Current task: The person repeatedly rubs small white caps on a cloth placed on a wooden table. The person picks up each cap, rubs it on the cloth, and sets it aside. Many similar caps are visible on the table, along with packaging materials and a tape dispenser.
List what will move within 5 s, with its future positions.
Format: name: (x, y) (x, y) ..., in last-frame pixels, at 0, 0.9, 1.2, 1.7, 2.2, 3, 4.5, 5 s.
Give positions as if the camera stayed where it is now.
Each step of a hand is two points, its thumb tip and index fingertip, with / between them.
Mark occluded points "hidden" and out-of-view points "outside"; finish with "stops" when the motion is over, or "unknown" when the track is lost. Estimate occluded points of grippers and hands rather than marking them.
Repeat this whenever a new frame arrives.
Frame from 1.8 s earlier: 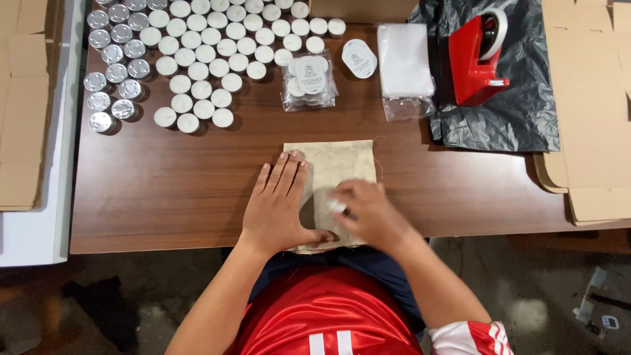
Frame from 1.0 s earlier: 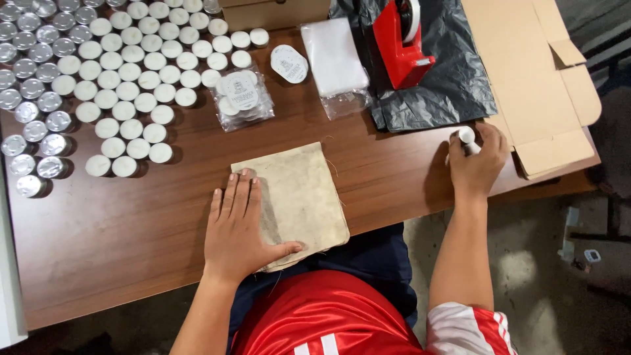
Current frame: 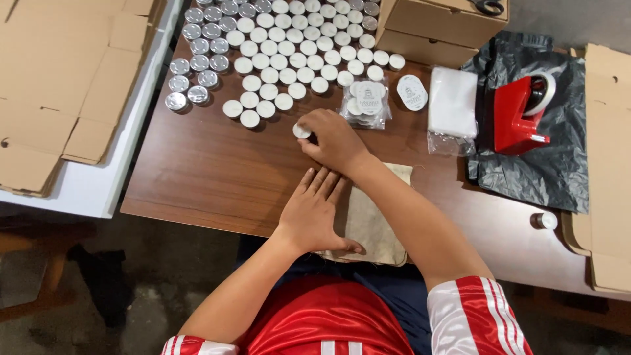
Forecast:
small white cap with metal rim: (302, 131) (345, 208) (339, 211) (355, 190) (342, 209) (367, 183) (338, 213) (339, 206)
left hand: (362, 258)/(346, 177) (345, 250)/(322, 168) (342, 248)/(321, 168) (344, 248)/(321, 167) (342, 248)/(321, 168) (344, 249)/(321, 168) (342, 241)/(321, 168) (344, 247)/(321, 167)
right hand: (299, 141)/(300, 125) (338, 219)/(337, 193) (333, 221)/(331, 199) (349, 201)/(351, 177) (336, 221)/(334, 198) (361, 193)/(368, 172) (335, 226)/(327, 200) (336, 220)/(341, 182)

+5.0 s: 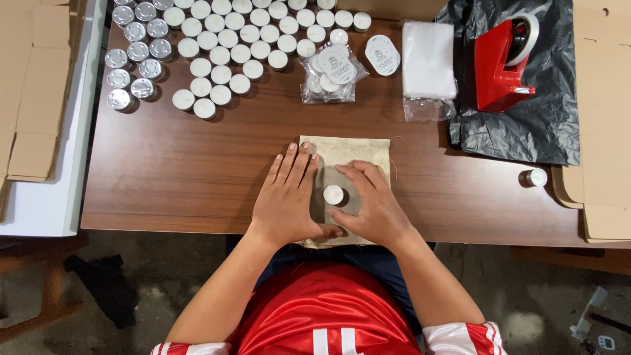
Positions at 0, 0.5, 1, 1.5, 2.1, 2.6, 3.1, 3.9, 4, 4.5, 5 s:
small white cap with metal rim: (334, 195) (337, 202) (344, 187) (337, 191) (356, 179) (352, 182) (339, 190) (347, 181) (345, 186) (353, 184) (358, 170)
right hand: (331, 209)/(336, 170) (331, 212)/(326, 192) (340, 199)/(342, 173) (328, 201)/(340, 175) (347, 186)/(349, 165) (343, 187)/(347, 169) (342, 205)/(328, 184) (337, 194)/(346, 165) (338, 192)/(343, 173) (341, 194)/(348, 173) (353, 176)/(357, 159)

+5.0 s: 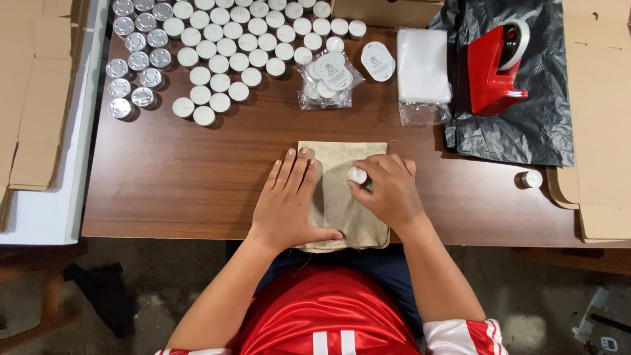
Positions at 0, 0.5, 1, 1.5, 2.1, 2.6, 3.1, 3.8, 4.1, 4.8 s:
small white cap with metal rim: (357, 176) (351, 190) (339, 203) (370, 173) (346, 197) (363, 172) (350, 189) (354, 184) (363, 174) (364, 169)
right hand: (351, 181)/(355, 165) (337, 200)/(343, 177) (330, 213)/(330, 193) (363, 179)/(368, 163) (337, 210)/(339, 185) (354, 183)/(358, 164) (341, 197)/(349, 178) (345, 192)/(351, 177) (357, 183)/(361, 166) (361, 178)/(364, 159)

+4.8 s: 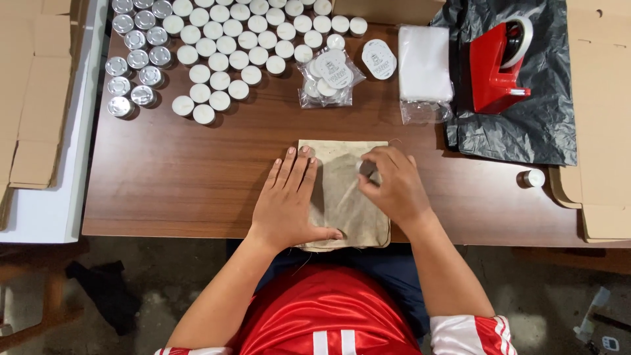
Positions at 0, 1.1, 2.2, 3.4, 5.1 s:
small white cap with metal rim: (365, 168) (345, 194) (337, 200) (364, 172) (366, 170)
right hand: (362, 177)/(365, 158) (341, 203)/(339, 185) (333, 210)/(330, 192) (354, 178)/(358, 161) (362, 173)/(361, 158)

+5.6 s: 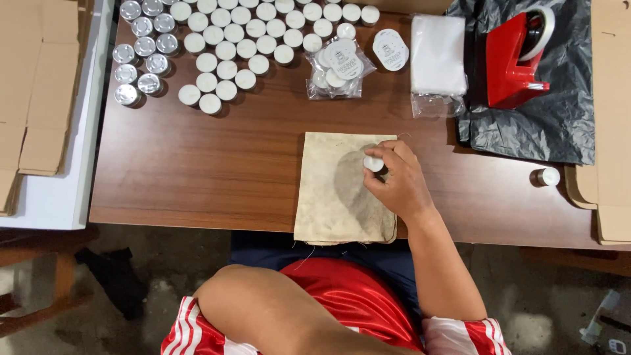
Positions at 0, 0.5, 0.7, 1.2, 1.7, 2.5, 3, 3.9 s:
small white cap with metal rim: (374, 164) (374, 164) (371, 165) (356, 173) (353, 181) (333, 195) (364, 163) (339, 196)
right hand: (367, 167)/(368, 152) (367, 167)/(367, 152) (365, 170)/(365, 153) (351, 181)/(349, 164) (344, 190)/(345, 173) (332, 197)/(329, 180) (355, 175)/(353, 158) (340, 202)/(336, 184)

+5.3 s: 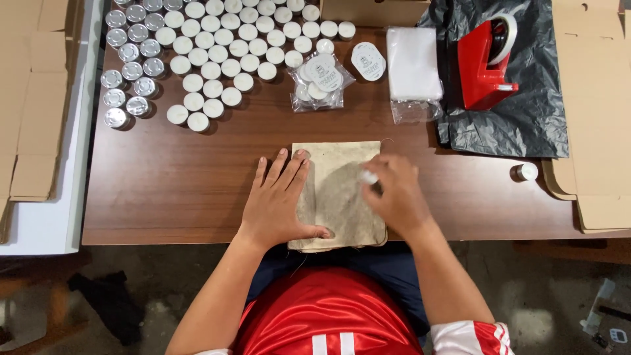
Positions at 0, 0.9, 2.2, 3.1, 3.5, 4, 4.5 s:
small white cap with metal rim: (370, 177) (334, 211) (351, 175) (332, 190) (336, 204) (330, 195) (329, 185)
right hand: (358, 189)/(357, 173) (334, 211)/(331, 197) (342, 187)/(344, 166) (332, 200)/(328, 178) (332, 216)/(329, 197) (328, 203)/(326, 184) (321, 199)/(319, 182)

